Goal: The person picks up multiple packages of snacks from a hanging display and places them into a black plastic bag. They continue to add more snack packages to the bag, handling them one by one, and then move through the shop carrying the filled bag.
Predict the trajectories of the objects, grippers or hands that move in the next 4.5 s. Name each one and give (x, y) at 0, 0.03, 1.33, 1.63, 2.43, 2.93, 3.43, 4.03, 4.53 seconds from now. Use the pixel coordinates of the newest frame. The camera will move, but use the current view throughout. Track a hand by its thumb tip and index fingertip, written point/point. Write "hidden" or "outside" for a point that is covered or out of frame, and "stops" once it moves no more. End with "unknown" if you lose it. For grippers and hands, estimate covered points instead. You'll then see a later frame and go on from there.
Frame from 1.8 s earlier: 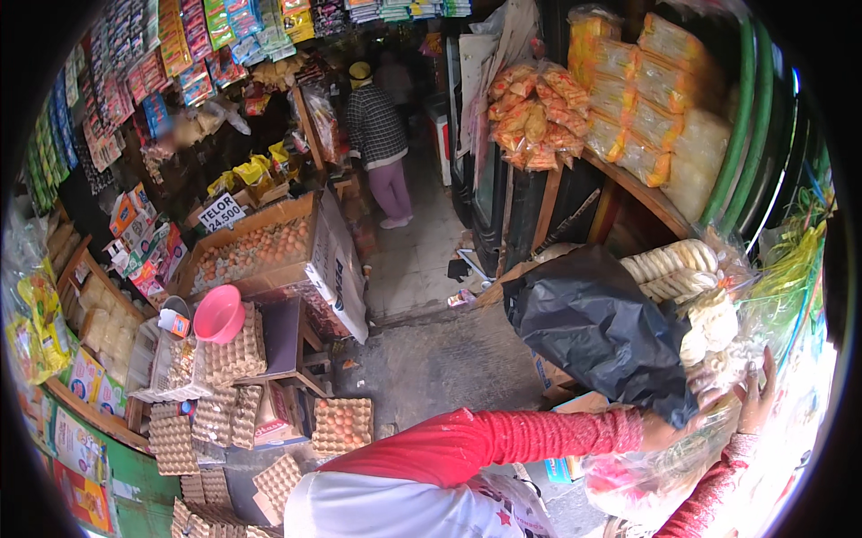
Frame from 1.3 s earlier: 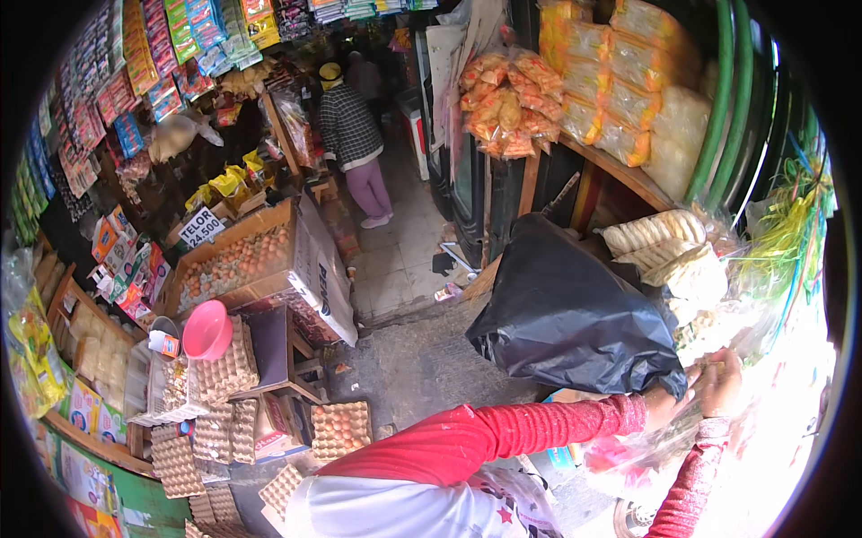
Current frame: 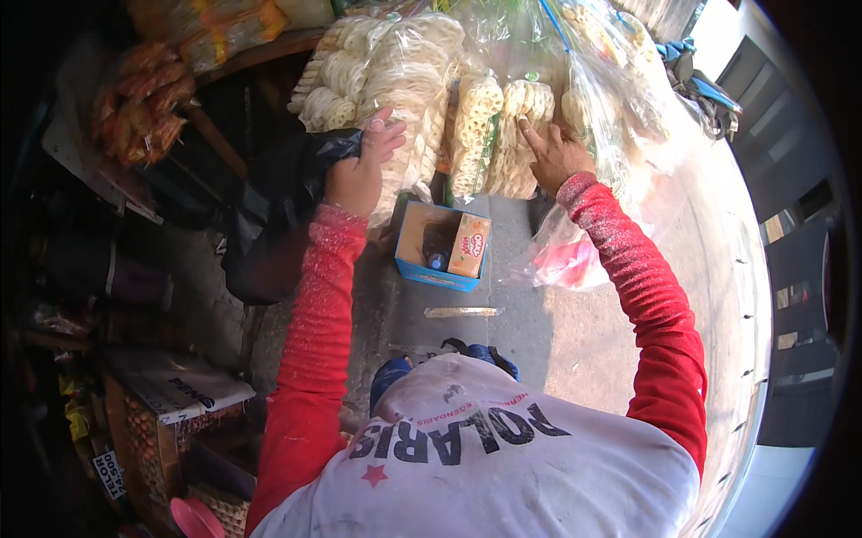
black plastic bag: (280, 215) (277, 215) (283, 237) (273, 228) (294, 234) (286, 236) (280, 232) (257, 131) (284, 65)
long pack of ring crackers with pink label: (519, 134) (519, 134) (469, 134) (474, 135) (499, 172) (517, 202) (542, 152) (551, 157) (531, 165)
long pack of white crackers with green print: (473, 134) (473, 134) hidden hidden hidden hidden (466, 135) (446, 142) (441, 140)
wide pack of large white round crackers: (408, 108) (402, 103) (248, 138) (186, 163) (446, 123) (446, 123) hidden hidden hidden
clear bag with pink and pale snacks: (586, 222) (586, 222) (522, 193) (548, 196) (557, 184) hidden hidden hidden hidden
left hand: (373, 120)/(389, 112) (372, 119)/(388, 111) (375, 123)/(386, 118) (367, 120)/(375, 111) (387, 137)/(388, 116) (379, 148)/(386, 119) (373, 126)/(385, 116) outside outside/(471, 6)
right hand: (538, 156)/(524, 120) (534, 154)/(520, 117) (486, 114)/(468, 98) (501, 115)/(498, 104) (490, 94)/(502, 87) (498, 56)/(498, 42) (497, 29)/(492, 16) (483, 32)/(485, 33) (507, 41)/(492, 33)

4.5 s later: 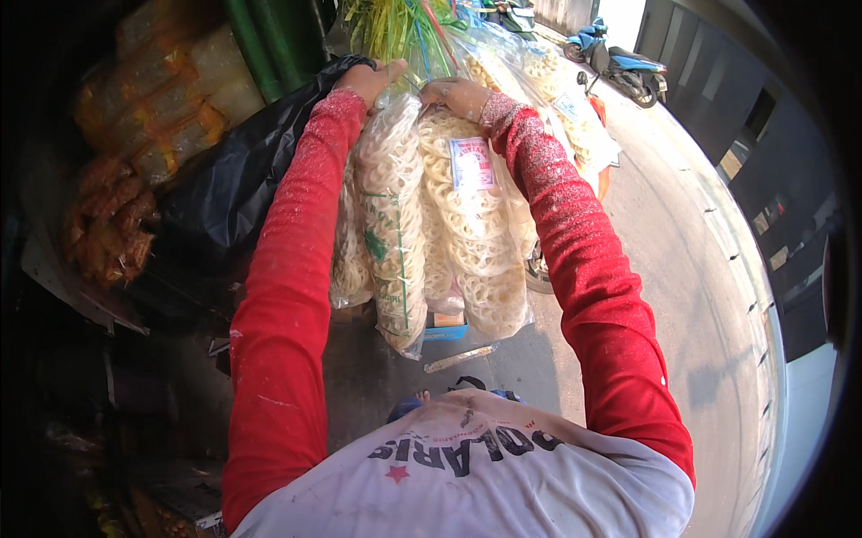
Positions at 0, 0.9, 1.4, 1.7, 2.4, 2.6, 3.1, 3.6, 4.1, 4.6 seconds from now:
black plastic bag: (236, 182) (247, 178) (247, 178) (249, 179) (257, 162) (256, 170) (246, 156) (243, 161) (234, 173) (245, 149)
long pack of ring crackers with pink label: (480, 222) (485, 230) (483, 229) (484, 226) (463, 220) (467, 229) (472, 232) (468, 227) (470, 227) (460, 226)
long pack of white crackers with green print: (393, 222) (405, 225) (404, 226) (401, 224) (362, 224) (359, 220) (348, 218) (345, 220) (344, 222) (323, 214)
left hand: (401, 61)/(388, 81) (423, 75)/(409, 87) (420, 76)/(407, 87) (419, 75)/(411, 88) (387, 81)/(382, 88) (378, 90)/(382, 87) (370, 93)/(377, 80) (367, 92)/(377, 79) (368, 88)/(367, 82) (366, 78)/(360, 90)
right hand: (429, 109)/(414, 105) (432, 124)/(429, 119) (428, 121)/(435, 119) (427, 113)/(422, 115) (509, 330)/(495, 295) (527, 335)/(510, 320) (522, 332)/(509, 323) (520, 325)/(509, 321) (516, 317)/(504, 310) (477, 327)/(472, 319)

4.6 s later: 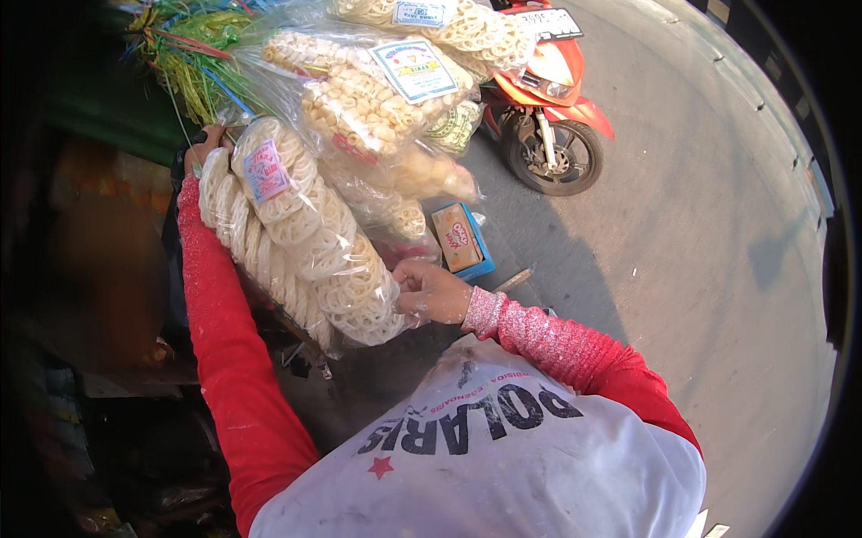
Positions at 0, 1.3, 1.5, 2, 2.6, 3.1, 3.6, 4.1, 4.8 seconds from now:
black plastic bag: (175, 242) (297, 366) (319, 387) (381, 398) (380, 383) (357, 380) (354, 377) (292, 398) (287, 422)
large clear bag of yellow puffed snack packs: (404, 168) (451, 183) (454, 181) (412, 221) (341, 245) (331, 257) (327, 266) (316, 252) (304, 272)
long pack of white crackers with green print: (256, 249) (241, 203) (241, 203) (241, 203) (241, 203) (241, 203) (241, 203) (241, 203) hidden
left hand: (225, 124)/(231, 133) (344, 284)/(365, 274) (366, 281)/(373, 266) (399, 318)/(361, 277) (308, 347)/(287, 329) (295, 349)/(285, 336) (284, 342)/(283, 334) (254, 342)/(255, 330) (243, 345)/(244, 333)
right hand: (394, 306)/(394, 296) (516, 151)/(495, 141) (521, 134)/(505, 133) (492, 181)/(462, 152) (426, 229)/(407, 209) (403, 218)/(393, 216) (421, 152)/(414, 136) (364, 176)/(282, 146) (346, 285)/(305, 267)

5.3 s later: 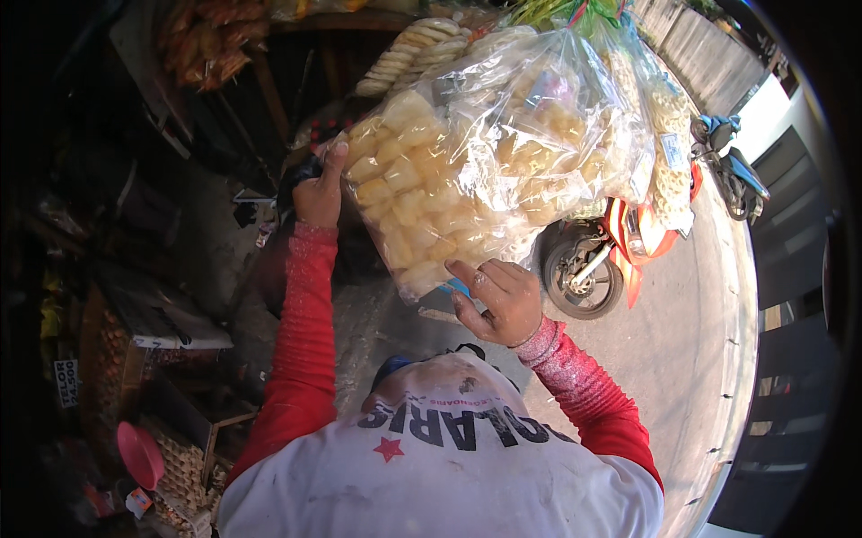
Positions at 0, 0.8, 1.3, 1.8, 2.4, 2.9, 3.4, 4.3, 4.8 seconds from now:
black plastic bag: (276, 256) (268, 140) (242, 153) (247, 170) (239, 247) (245, 285) (247, 285) (264, 300) (307, 279)
large clear bag of yellow puffed snack packs: (471, 168) (431, 135) (423, 133) (427, 151) (440, 142) (447, 149) (449, 152) (474, 162) (499, 187)
left hand: (341, 147)/(341, 142) (286, 102)/(285, 116) (269, 117)/(268, 121) (276, 120)/(276, 125) (281, 117)/(280, 131) (308, 107)/(298, 115) (311, 121)/(303, 124) (322, 149)/(315, 143) (401, 201)/(377, 170)
right hand: (467, 294)/(459, 266) (592, 106)/(575, 95) (607, 90)/(608, 71) (547, 189)/(543, 153) (497, 244)/(478, 216) (472, 264)/(459, 220) (450, 252)/(448, 165) (518, 282)/(515, 255) (497, 266)/(507, 227)

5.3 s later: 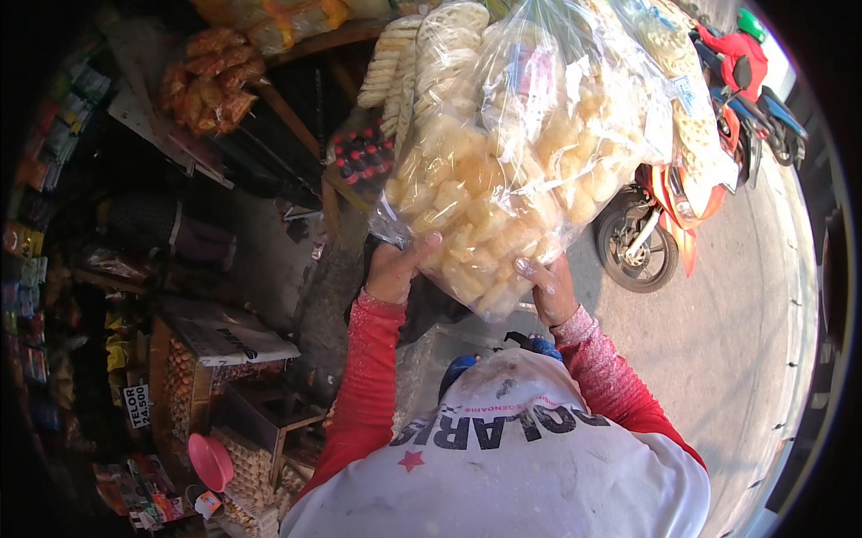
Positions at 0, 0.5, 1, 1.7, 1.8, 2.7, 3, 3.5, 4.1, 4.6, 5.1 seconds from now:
black plastic bag: (411, 299) (422, 308) (408, 316) (417, 323) (418, 321) (478, 314) (471, 314) (417, 317) stops
large clear bag of yellow puffed snack packs: (505, 175) (502, 173) (497, 178) (507, 177) (507, 176) (506, 171) (506, 162) (513, 159) (508, 172) (513, 177) (525, 179)
left hand: (429, 227)/(431, 220) (434, 252)/(432, 244) (464, 280)/(444, 255) (471, 288)/(430, 249) (471, 289)/(430, 249) (464, 281)/(428, 247) (465, 283)/(431, 252) (471, 281)/(437, 249) (481, 288)/(448, 262) (488, 285)/(459, 254) (487, 283)/(457, 250)
right hand: (519, 262)/(527, 218) (519, 254)/(527, 216) (516, 253)/(523, 216) (533, 238)/(539, 208) (534, 234)/(540, 207) (646, 147)/(636, 131) (654, 110)/(644, 93) (589, 20)/(586, 24) outside/(513, 1) outside outside

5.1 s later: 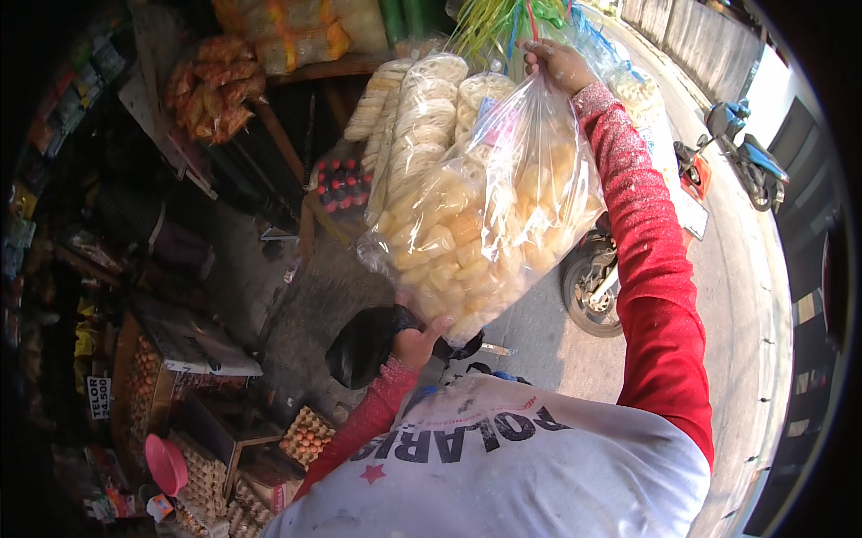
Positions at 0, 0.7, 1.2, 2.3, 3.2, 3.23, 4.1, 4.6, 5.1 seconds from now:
black plastic bag: (370, 346) (301, 210) (346, 54) (327, 55) (337, 192) (327, 214) (383, 403) (358, 476) outside
large clear bag of yellow puffed snack packs: (482, 222) (503, 218) (523, 212) (560, 216) (541, 237) (530, 237) (496, 262) (430, 404) (430, 404)
small clear packet of puffed snacks: hidden hidden hidden hidden hidden hidden hidden (289, 457) (265, 487)
left hand: (441, 316)/(416, 284) (415, 63)/(437, 71) outside/(516, 20) outside (416, 150)/(443, 152) (403, 189)/(428, 184) (433, 334)/(429, 313) (299, 472)/(318, 464) (275, 507)/(290, 487)
right hand: (525, 42)/(513, 45) (545, 53)/(530, 49) (536, 61)/(524, 72) (547, 72)/(530, 84) (610, 159)/(577, 158) (601, 172)/(566, 165) unknown

